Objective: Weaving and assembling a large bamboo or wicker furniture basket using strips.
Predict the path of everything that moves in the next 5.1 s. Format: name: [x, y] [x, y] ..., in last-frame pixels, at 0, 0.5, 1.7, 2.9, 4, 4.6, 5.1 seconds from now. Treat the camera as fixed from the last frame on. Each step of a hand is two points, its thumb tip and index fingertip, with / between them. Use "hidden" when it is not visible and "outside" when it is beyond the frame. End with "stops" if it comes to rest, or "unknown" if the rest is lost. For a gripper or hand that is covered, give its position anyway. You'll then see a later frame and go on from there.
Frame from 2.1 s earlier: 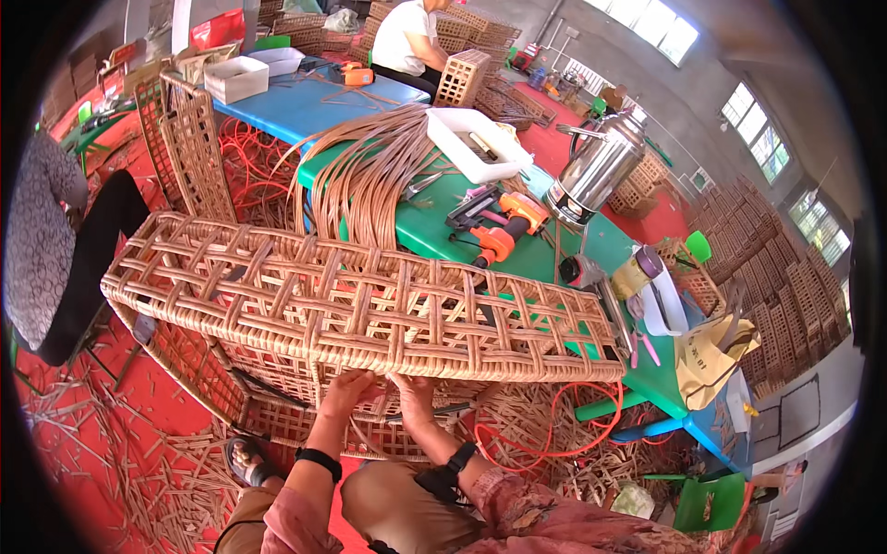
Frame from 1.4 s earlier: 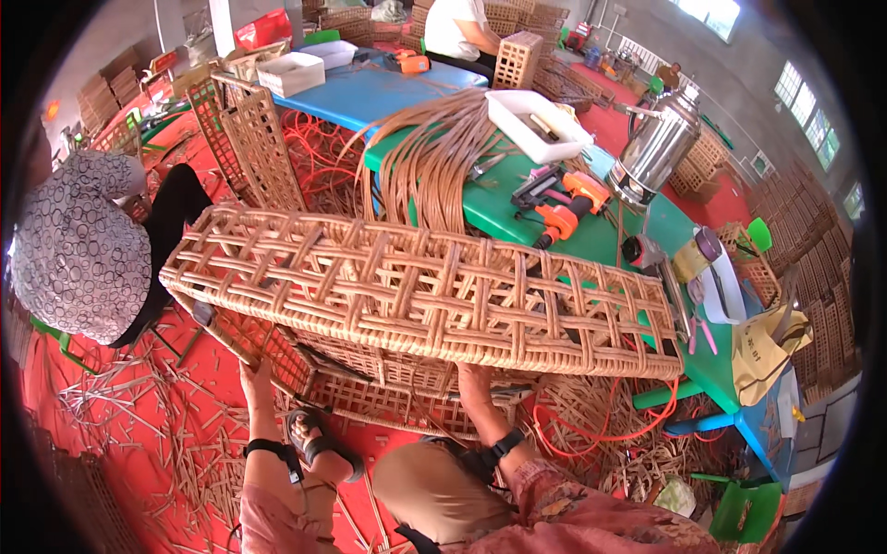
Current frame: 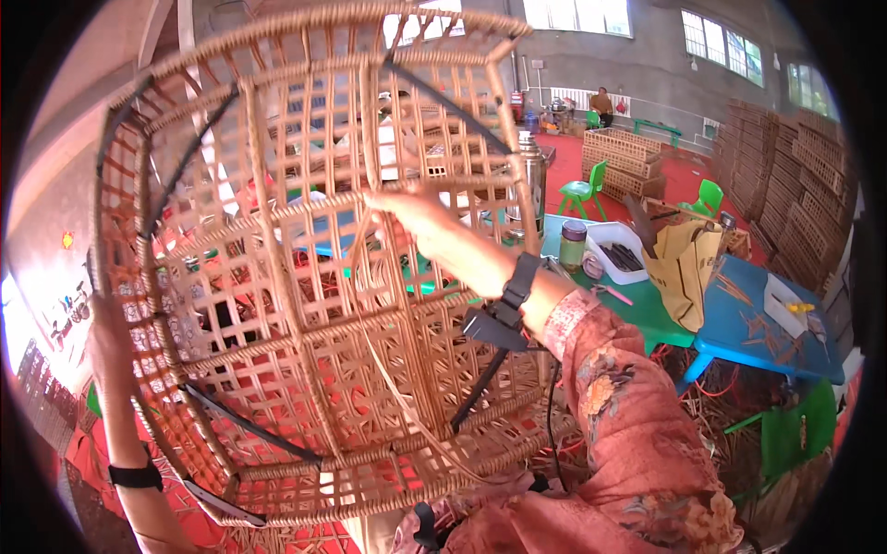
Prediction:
large woven wicker basket: [333, 270] [391, 393] [422, 391] [420, 365] [411, 395] stops
long flat wicker strip: [377, 353] [443, 428] [460, 423] [446, 412] [471, 425] [456, 382] [531, 386]
left hand: [112, 300]/[106, 296] [255, 385]/[239, 385] [431, 331]/[423, 344] [421, 342]/[419, 342] [430, 317]/[428, 335] [444, 334]/[438, 339] [439, 341]/[439, 342]
right hand: [366, 198]/[371, 205] [423, 336]/[428, 343] [424, 346]/[425, 349] [433, 352]/[446, 356] [435, 300]/[440, 315] [439, 296]/[447, 313] [698, 406]/[669, 390]

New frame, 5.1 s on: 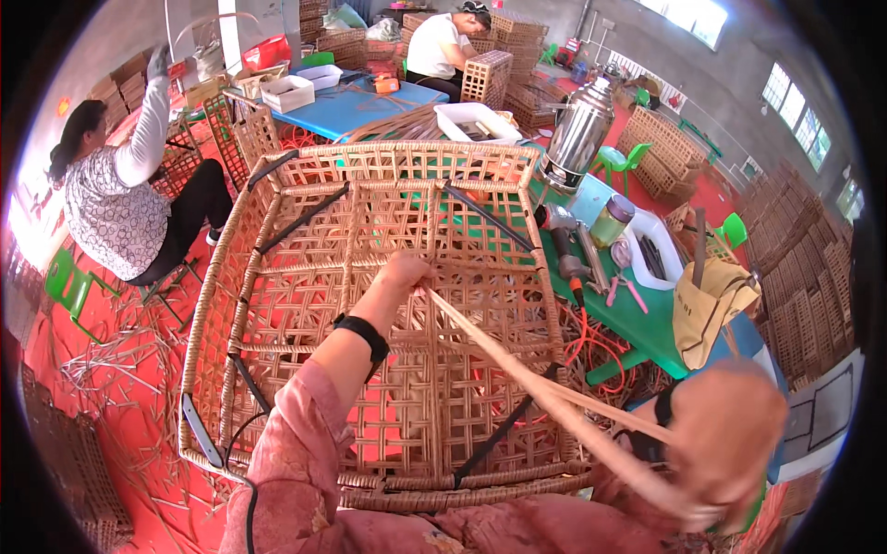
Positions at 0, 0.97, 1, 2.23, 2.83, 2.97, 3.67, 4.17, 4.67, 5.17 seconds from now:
large woven wicker basket: [388, 319] [358, 306] [358, 305] [384, 323] [380, 322] [381, 322] [373, 330] [375, 334] stops
long flat wicker strip: [541, 388] [384, 199] [384, 198] [476, 439] [427, 401] [434, 412] [459, 426] [434, 376] [430, 289] [445, 254]
orange cordless drill: hidden [497, 188] [497, 187] [526, 213] stops
left hand: [432, 270]/[433, 272] [330, 274]/[332, 275] [332, 272]/[335, 274] [419, 265]/[419, 268] [425, 264]/[421, 271] [428, 265]/[425, 271] [427, 270]/[426, 267] [430, 276]/[429, 271] [429, 274]/[430, 272] [430, 273]/[418, 276]
right hand: [721, 531]/[704, 496] [462, 207]/[469, 205] [464, 207]/[471, 205] [799, 248]/[728, 192] [450, 273]/[452, 258] [460, 280]/[459, 254] [554, 162]/[566, 134] [384, 454]/[380, 436] [445, 324]/[446, 293] [427, 277]/[425, 262]

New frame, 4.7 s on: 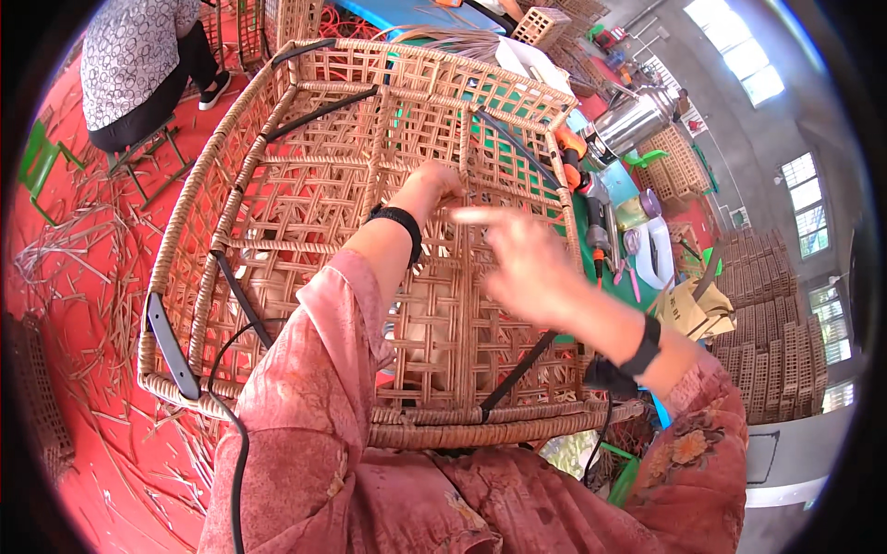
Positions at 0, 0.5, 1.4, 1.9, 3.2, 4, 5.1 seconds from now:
large woven wicker basket: [381, 249] [383, 251] [382, 248] [377, 245] [364, 206] [394, 192] [406, 199]
long flat wicker strip: [468, 215] [485, 183] [492, 263] [497, 258] [511, 254] [445, 276] [443, 242]
left hand: [456, 197]/[457, 195] [467, 197]/[448, 196] [446, 187]/[435, 190] [447, 191]/[432, 190] [465, 189]/[453, 197] [449, 193]/[436, 197] [436, 198]/[422, 197]
right hand: [499, 259]/[507, 227] [459, 200]/[459, 184] [466, 192]/[461, 186] [466, 194]/[458, 187] [491, 175]/[485, 181] [649, 354]/[623, 325] [457, 195]/[448, 198]

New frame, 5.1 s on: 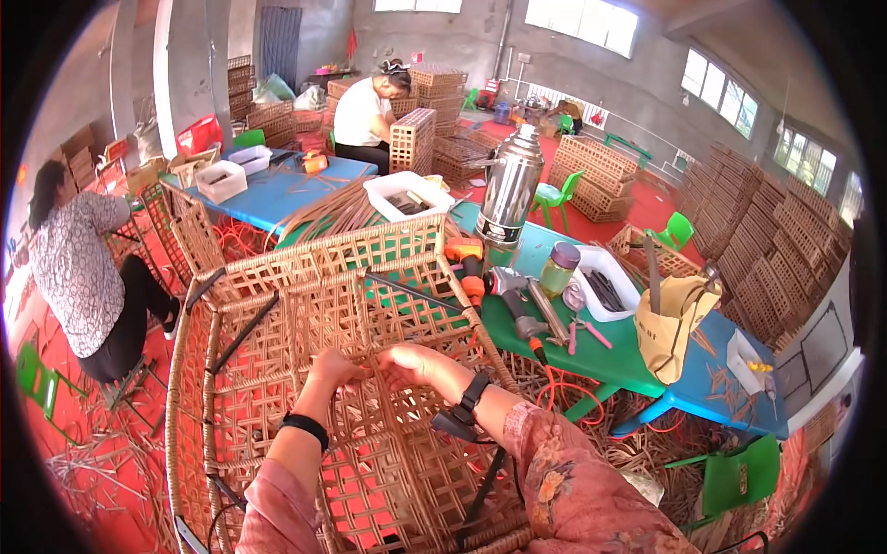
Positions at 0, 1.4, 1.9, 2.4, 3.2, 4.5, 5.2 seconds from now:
large woven wicker basket: [340, 388] [340, 434] [342, 436] [345, 405] [340, 434] [332, 428] [331, 400]
long flat wicker strip: [388, 409] [438, 375] [377, 499] [375, 455] [375, 388] outside [428, 433]
left hand: [364, 375]/[353, 379] [388, 370]/[383, 375] [375, 374]/[377, 369] [374, 377]/[367, 378] [372, 369]/[367, 374] [378, 397]/[370, 394] [376, 385]/[368, 396]
right hand: [378, 365]/[374, 371] [508, 455]/[491, 434] [388, 331]/[383, 335] [392, 361]/[384, 367] [393, 379]/[400, 383] [400, 346]/[398, 350] [375, 382]/[381, 386]

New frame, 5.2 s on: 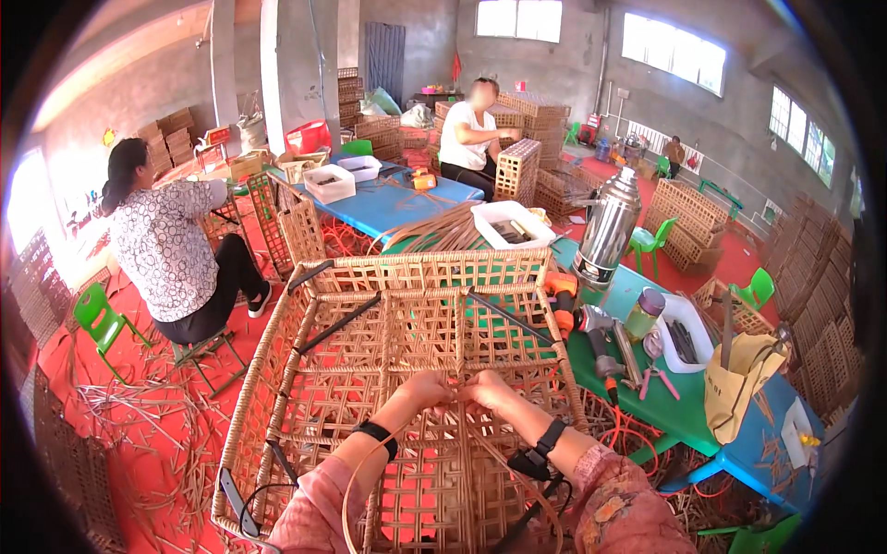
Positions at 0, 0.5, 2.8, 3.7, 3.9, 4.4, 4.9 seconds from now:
large woven wicker basket: [409, 402] [411, 402] [408, 447] [400, 410] [409, 402] [410, 409] [413, 441]
long flat wicker strip: [492, 450] [498, 461] [579, 430] [330, 526] [487, 527] outside [477, 403]
left hand: [455, 396]/[445, 405] [459, 398]/[449, 403] [457, 406]/[454, 411] [453, 406]/[456, 397] [454, 405]/[444, 409] [454, 401]/[449, 406] [472, 391]/[466, 403]
right hand: [455, 393]/[460, 398] [461, 393]/[458, 392] [677, 342]/[644, 320] [458, 401]/[458, 402] [456, 401]/[452, 396] [458, 405]/[461, 408] [479, 415]/[495, 416]

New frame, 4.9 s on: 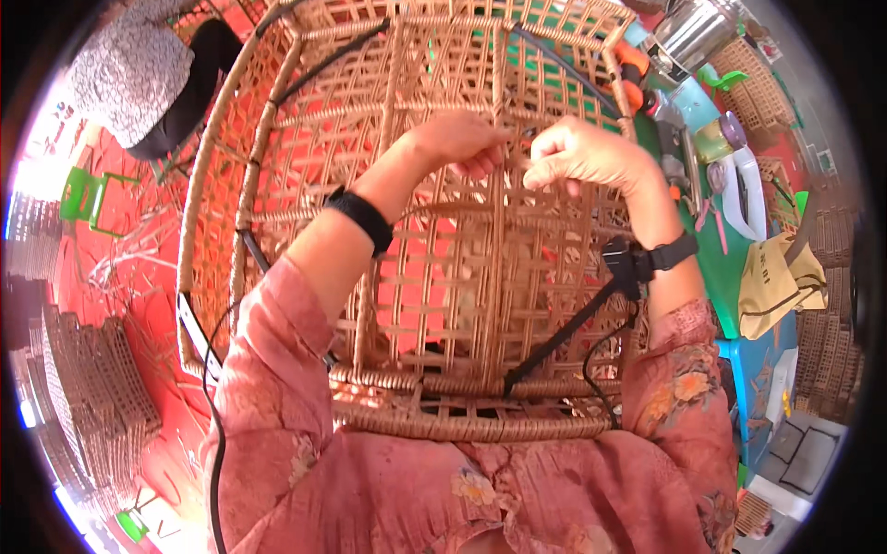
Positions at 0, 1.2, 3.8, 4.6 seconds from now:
large woven wicker basket: [423, 208] [418, 235] [411, 228] [412, 216]
long flat wicker strip: [516, 163] [502, 187] [387, 153] [480, 372]
left hand: [509, 146]/[498, 162] [482, 165]/[472, 168] [510, 168]/[506, 191] [484, 175]/[484, 185]
right hand: [521, 181]/[541, 186] [507, 163]/[490, 153] [535, 192]/[547, 196] [532, 141]/[532, 155]

